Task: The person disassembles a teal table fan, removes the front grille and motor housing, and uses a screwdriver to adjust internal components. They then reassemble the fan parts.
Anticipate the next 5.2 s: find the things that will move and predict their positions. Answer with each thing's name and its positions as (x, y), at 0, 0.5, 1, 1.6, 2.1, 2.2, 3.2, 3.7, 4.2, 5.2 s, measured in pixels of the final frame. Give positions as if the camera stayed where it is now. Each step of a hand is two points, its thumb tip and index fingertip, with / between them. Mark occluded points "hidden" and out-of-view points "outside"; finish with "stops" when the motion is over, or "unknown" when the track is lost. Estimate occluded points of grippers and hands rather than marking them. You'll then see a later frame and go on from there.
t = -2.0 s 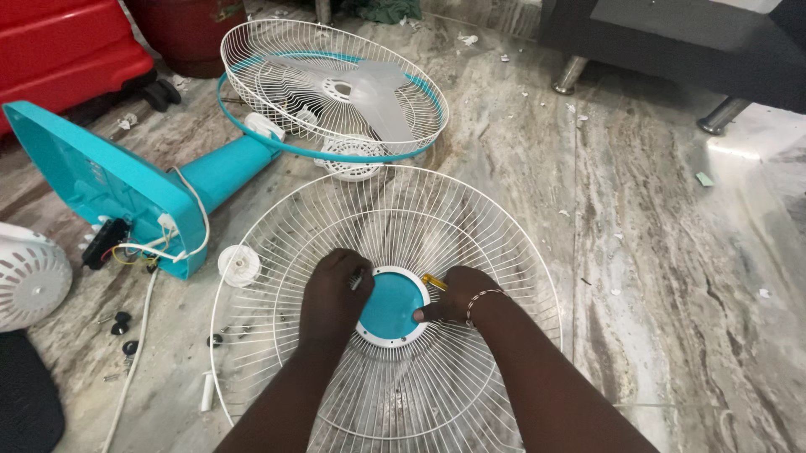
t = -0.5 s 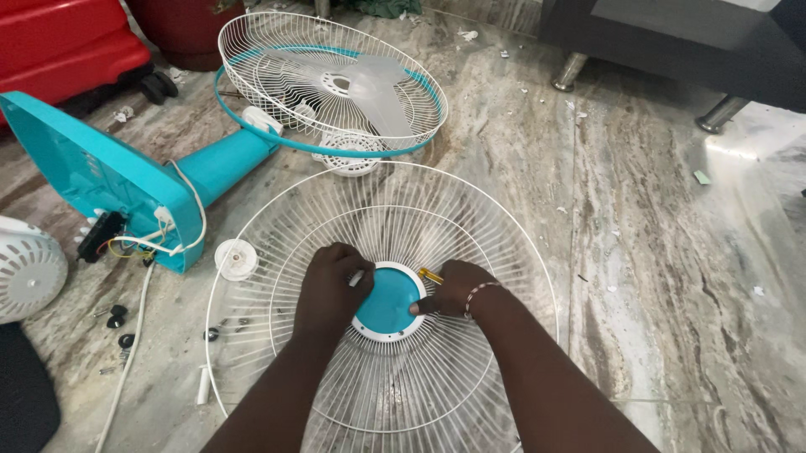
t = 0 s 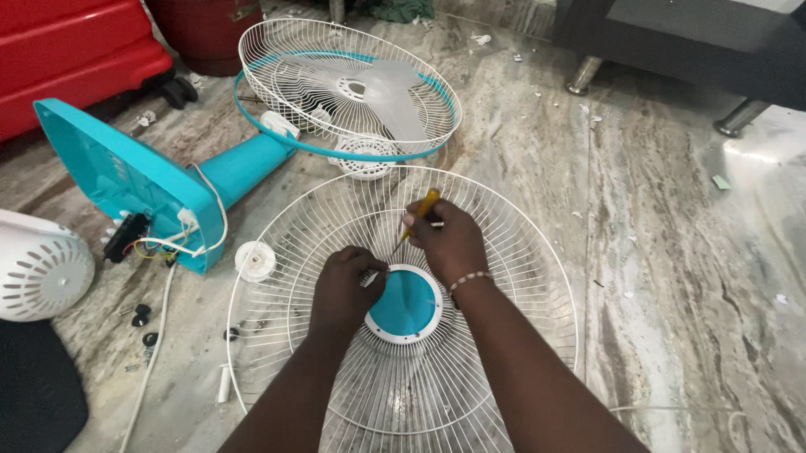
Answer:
yellow-handled screwdriver: (417, 216) (407, 232) (404, 233) (402, 230) (406, 230) (407, 229) (400, 231) (388, 236) (404, 232) (483, 250)
white fan grille with teal hub: (403, 303) (403, 304) (401, 303) (401, 304) (400, 304) (400, 304) (399, 305) (400, 306) (401, 304) (422, 335)
left hand: (384, 281)/(384, 269) (384, 283)/(383, 267) (384, 281)/(382, 267) (384, 282)/(381, 267) (383, 282)/(381, 267) (383, 282)/(381, 268) (382, 285)/(381, 267) (383, 284)/(380, 263) (384, 283)/(374, 251) (307, 303)/(313, 284)
right hand: (407, 217)/(410, 210) (398, 238)/(404, 225) (394, 241)/(400, 228) (391, 238)/(397, 221) (396, 236)/(411, 215) (395, 233)/(409, 213) (390, 239)/(403, 218) (383, 247)/(382, 212) (394, 232)/(401, 211) (479, 249)/(482, 204)

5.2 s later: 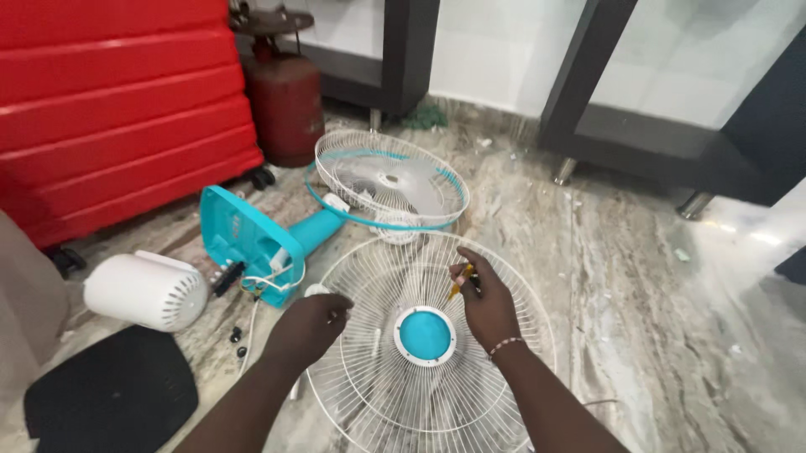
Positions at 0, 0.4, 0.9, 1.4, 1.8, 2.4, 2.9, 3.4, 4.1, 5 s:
yellow-handled screwdriver: (461, 279) (479, 279) (492, 279) (399, 307) (402, 308) (453, 321) (451, 315) (457, 296) (412, 318) (395, 316)
white fan grille with teal hub: (424, 336) (424, 336) (424, 336) (407, 349) (409, 348) (418, 346) (416, 328) (439, 326) (469, 316) (469, 316)
left hand: (343, 318)/(347, 307) (326, 370)/(320, 356) (303, 376)/(287, 362) (307, 354)/(288, 357) (302, 349)/(307, 372) (319, 376)/(311, 399) (308, 326)/(317, 342) (347, 340)/(358, 357) (393, 358)/(385, 378) (341, 290)/(317, 264)
right hand: (458, 278)/(459, 250) (482, 280)/(473, 239) (496, 284)/(482, 243) (404, 315)/(387, 284) (401, 320)/(397, 289) (448, 327)/(452, 323) (448, 325)/(450, 316) (448, 302)/(452, 299) (407, 325)/(410, 319) (389, 323)/(391, 314)

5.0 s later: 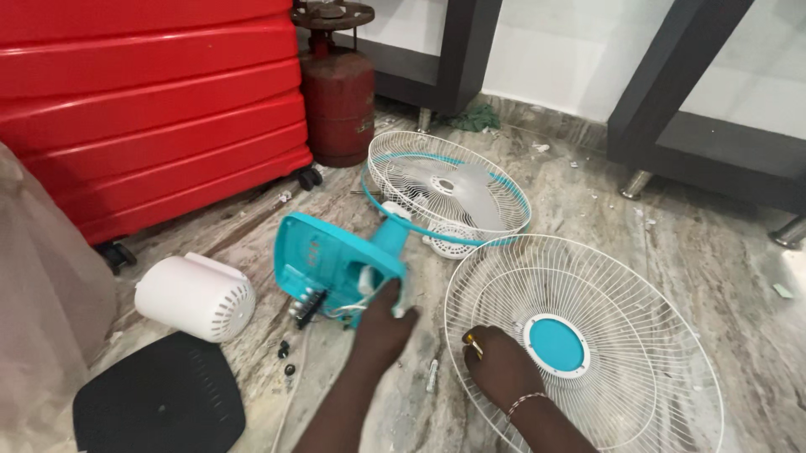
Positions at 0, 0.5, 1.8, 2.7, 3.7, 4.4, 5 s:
yellow-handled screwdriver: (474, 344) (469, 350) (391, 385) (385, 380) (397, 340) (400, 328) (400, 321)
teal fan stand with motor: (343, 267) (374, 283) (394, 315) (391, 334) (392, 328) stops
black push-button switch block: (309, 307) (309, 307) (305, 431) outside (286, 365) (298, 353) (295, 352)
left hand: (416, 309)/(391, 278) (427, 317)/(424, 291) (314, 317)/(320, 296) (315, 334)/(317, 315) (354, 357)/(318, 311) (353, 347)/(319, 314) (349, 348)/(319, 316)
right hand: (468, 351)/(469, 341) (466, 358)/(464, 348) (382, 398)/(382, 373) (350, 380)/(368, 372) (363, 323)/(380, 319) stops

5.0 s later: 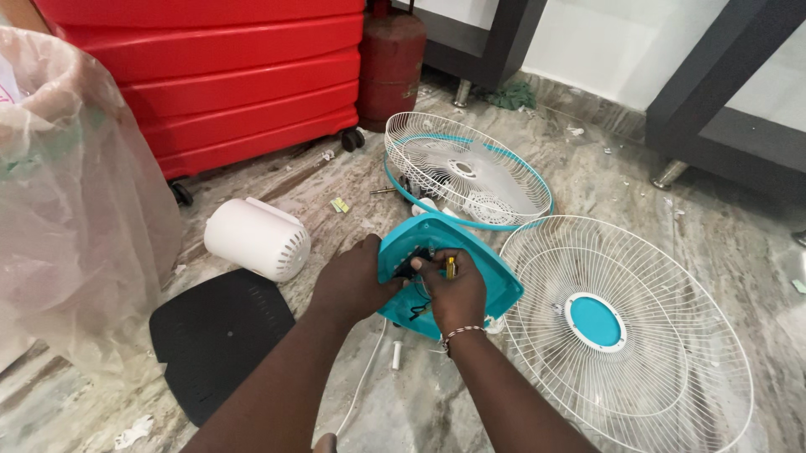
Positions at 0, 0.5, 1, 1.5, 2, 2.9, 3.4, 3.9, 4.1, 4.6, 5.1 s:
yellow-handled screwdriver: (451, 268) (455, 270) (486, 273) (512, 288) (550, 278) (704, 308) (691, 264) (679, 223) (553, 169) (518, 183) (520, 306)
teal fan stand with motor: (445, 273) (442, 271) (420, 254) (425, 251) (431, 258) (455, 267) (461, 281) (498, 276) (497, 267) (491, 273) (466, 243)
black push-button switch block: (413, 262) (410, 260) (388, 241) (391, 236) (400, 241) (431, 240) (437, 258) (476, 250) (481, 244) (478, 241) (449, 210)
left hand: (403, 288)/(376, 257) (402, 282)/(372, 253) (383, 258)/(354, 225) (384, 254)/(357, 213) (393, 262)/(365, 225) (421, 264)/(387, 222) (432, 280)/(396, 241) (471, 278)/(438, 218) (475, 271)/(447, 216) (468, 268)/(447, 216) (433, 232)/(414, 177)
right hand: (414, 262)/(432, 262) (419, 260)/(437, 261) (461, 273)/(461, 270) (491, 285)/(489, 272) (530, 277)/(528, 263) (699, 319)/(697, 312) outside (653, 224)/(659, 222) (544, 168)/(550, 173) (501, 177)/(515, 182) (509, 316)/(522, 310)

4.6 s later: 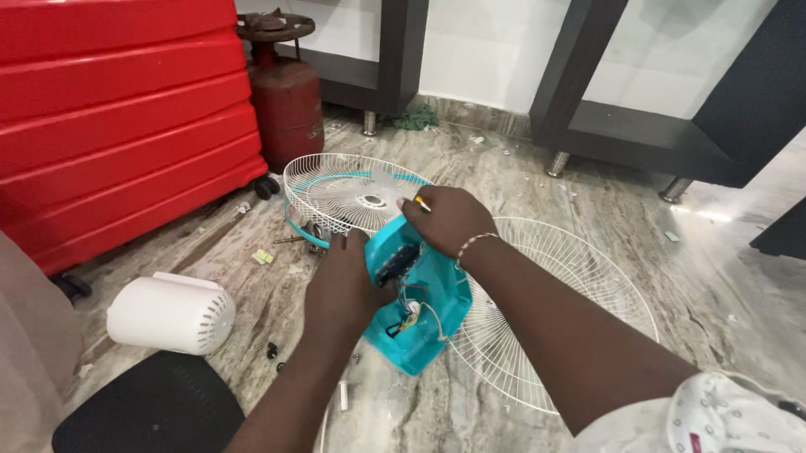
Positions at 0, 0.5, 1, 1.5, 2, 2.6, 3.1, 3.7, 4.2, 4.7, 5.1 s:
yellow-handled screwdriver: (422, 204) (454, 314) (469, 301) (393, 331) (366, 350) (307, 364) (345, 347) (413, 339) (443, 310) (478, 275) (491, 258)
white fan grille with teal hub: (535, 305) (528, 303) (546, 285) (559, 280) stops
teal fan stand with motor: (416, 292) (388, 269) (365, 243) (360, 236) (360, 236) (359, 238) (359, 246) (353, 248) (360, 251) (410, 292) (464, 352)
black push-button switch block: (397, 264) (364, 242) (338, 220) (336, 216) (336, 217) (335, 219) (335, 227) (329, 228) (338, 232) (397, 273) (477, 314)
left hand: (393, 292)/(363, 248) (353, 266)/(324, 217) (330, 244)/(297, 196) (326, 241)/(298, 197) (328, 243)/(297, 199) (328, 245)/(293, 200) (328, 252)/(296, 205) (322, 252)/(291, 204) (329, 259)/(301, 213) (392, 303)/(372, 249) (460, 336)/(457, 288)
right hand: (404, 202)/(420, 203) (445, 327)/(457, 318) (476, 312)/(471, 299) (404, 330)/(397, 325) (369, 362)/(358, 341) (307, 379)/(306, 368) (342, 358)/(336, 352) (394, 346)/(406, 304) (427, 331)/(434, 297) (463, 275)/(467, 258) (472, 260)/(477, 263)

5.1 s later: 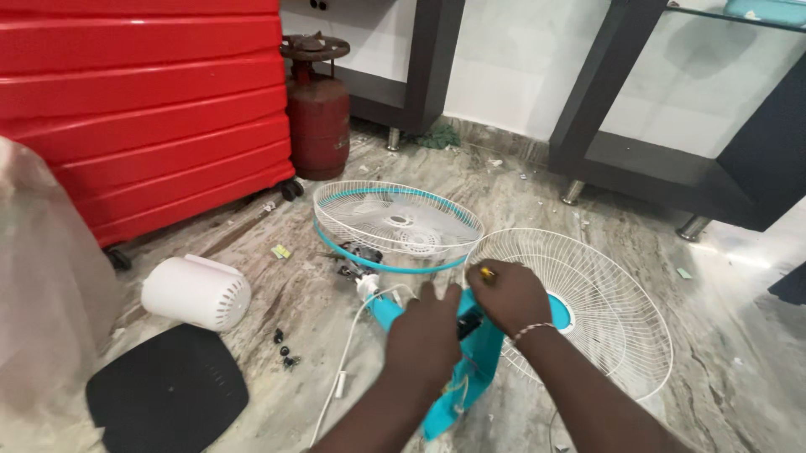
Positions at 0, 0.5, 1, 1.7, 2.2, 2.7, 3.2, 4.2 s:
yellow-handled screwdriver: (487, 273) (536, 292) (535, 269) (550, 255) (561, 258) (493, 263) (432, 267) (423, 226)
teal fan stand with motor: (453, 359) (460, 365) (464, 348) (498, 343) (499, 341) (495, 352) (486, 349) (448, 326)
white rear fan grille: (398, 219) (398, 219) (398, 219) (398, 219) (398, 219) (398, 219) (404, 210) (386, 176)
left hand: (451, 342)/(452, 297) (507, 337)/(506, 323) (524, 310)/(517, 296) (566, 309)/(535, 279) (385, 261)/(383, 240) (391, 255)/(384, 248) (389, 255)/(383, 256) (391, 260)/(388, 257)
right hand: (468, 273)/(475, 277) (519, 289)/(524, 292) (520, 273)/(523, 276) (534, 261)/(533, 262) (540, 266)/(544, 266) (523, 260)/(526, 263) (432, 269)/(431, 237) (417, 229)/(420, 228)

